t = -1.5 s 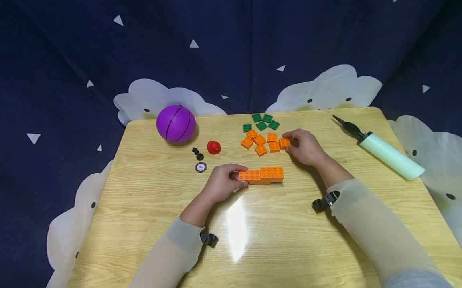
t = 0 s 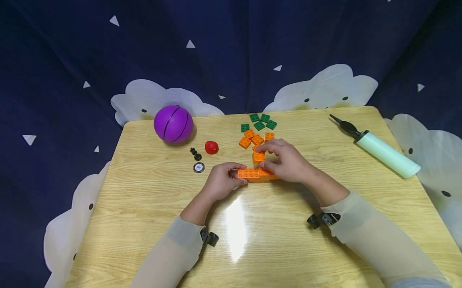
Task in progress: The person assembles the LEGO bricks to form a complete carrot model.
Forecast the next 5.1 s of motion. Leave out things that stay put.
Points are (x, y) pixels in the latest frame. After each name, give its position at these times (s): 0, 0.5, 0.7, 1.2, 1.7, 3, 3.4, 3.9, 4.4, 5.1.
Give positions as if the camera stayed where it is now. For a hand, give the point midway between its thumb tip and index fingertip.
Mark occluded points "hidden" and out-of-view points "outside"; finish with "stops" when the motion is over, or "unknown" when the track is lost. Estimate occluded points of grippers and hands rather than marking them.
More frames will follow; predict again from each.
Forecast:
orange square LEGO brick: (259, 157) (254, 165) (254, 167) stops
right hand: (260, 158) (256, 165) (256, 168) (256, 171) (255, 173) (259, 166) (264, 157) (269, 148) (272, 146) (274, 149)

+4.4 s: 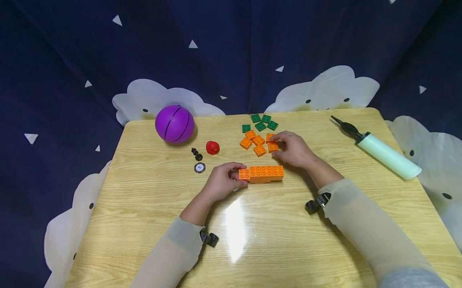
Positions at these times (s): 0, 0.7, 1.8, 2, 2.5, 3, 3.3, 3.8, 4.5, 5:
orange square LEGO brick: (273, 147) (273, 149) (265, 150) (262, 152) (256, 157) (249, 164) (246, 168) (245, 171) stops
right hand: (273, 146) (276, 149) (267, 151) (264, 152) (257, 157) (249, 164) (247, 168) (247, 172) stops

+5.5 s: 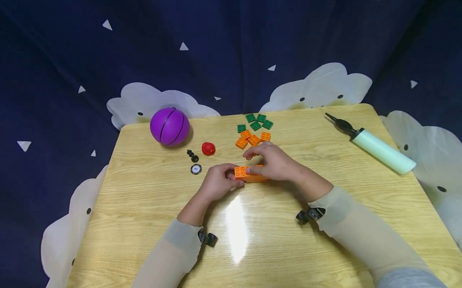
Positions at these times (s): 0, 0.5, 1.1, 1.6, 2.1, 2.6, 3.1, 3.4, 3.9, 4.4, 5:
orange square LEGO brick: (253, 149) (253, 149) (253, 149) (255, 150) (255, 151) (257, 151) (261, 150) (262, 150) (263, 152) (265, 157) (268, 165)
right hand: (247, 165) (254, 154) (256, 149) (256, 150) (257, 152) (259, 151) (262, 149) (264, 150) (265, 151) (266, 157) (269, 165)

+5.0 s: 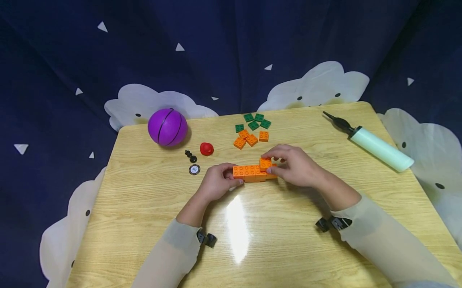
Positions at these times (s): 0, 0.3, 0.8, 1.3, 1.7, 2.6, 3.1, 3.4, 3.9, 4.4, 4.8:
right hand: (267, 164) (267, 166) (268, 168) (267, 169) (267, 169) (265, 152) (265, 144) (264, 139) (264, 135) (266, 136) (266, 138)

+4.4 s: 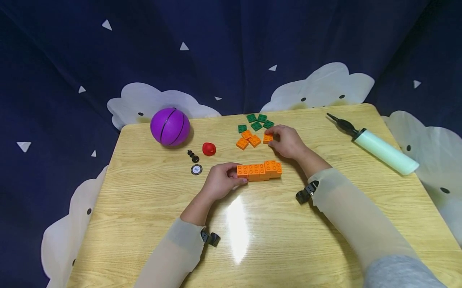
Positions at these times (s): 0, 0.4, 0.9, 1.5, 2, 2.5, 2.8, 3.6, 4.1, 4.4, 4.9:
orange square LEGO brick: (268, 138) (268, 140) (266, 142) (263, 147) (260, 154) (259, 162) (259, 166) stops
right hand: (269, 137) (269, 139) (267, 142) (265, 147) (262, 153) (261, 162) (261, 165) (262, 168) (261, 170) (262, 169) (273, 168)

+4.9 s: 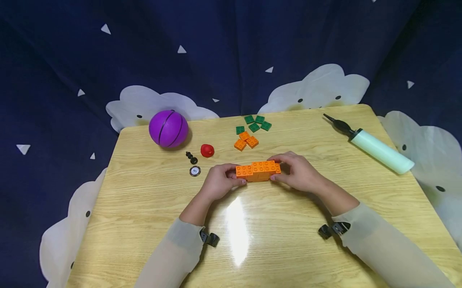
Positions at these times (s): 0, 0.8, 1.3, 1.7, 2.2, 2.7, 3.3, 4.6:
left hand: (245, 174) (242, 176) (237, 170) (237, 160) (241, 150) (244, 145) (244, 146) (238, 153)

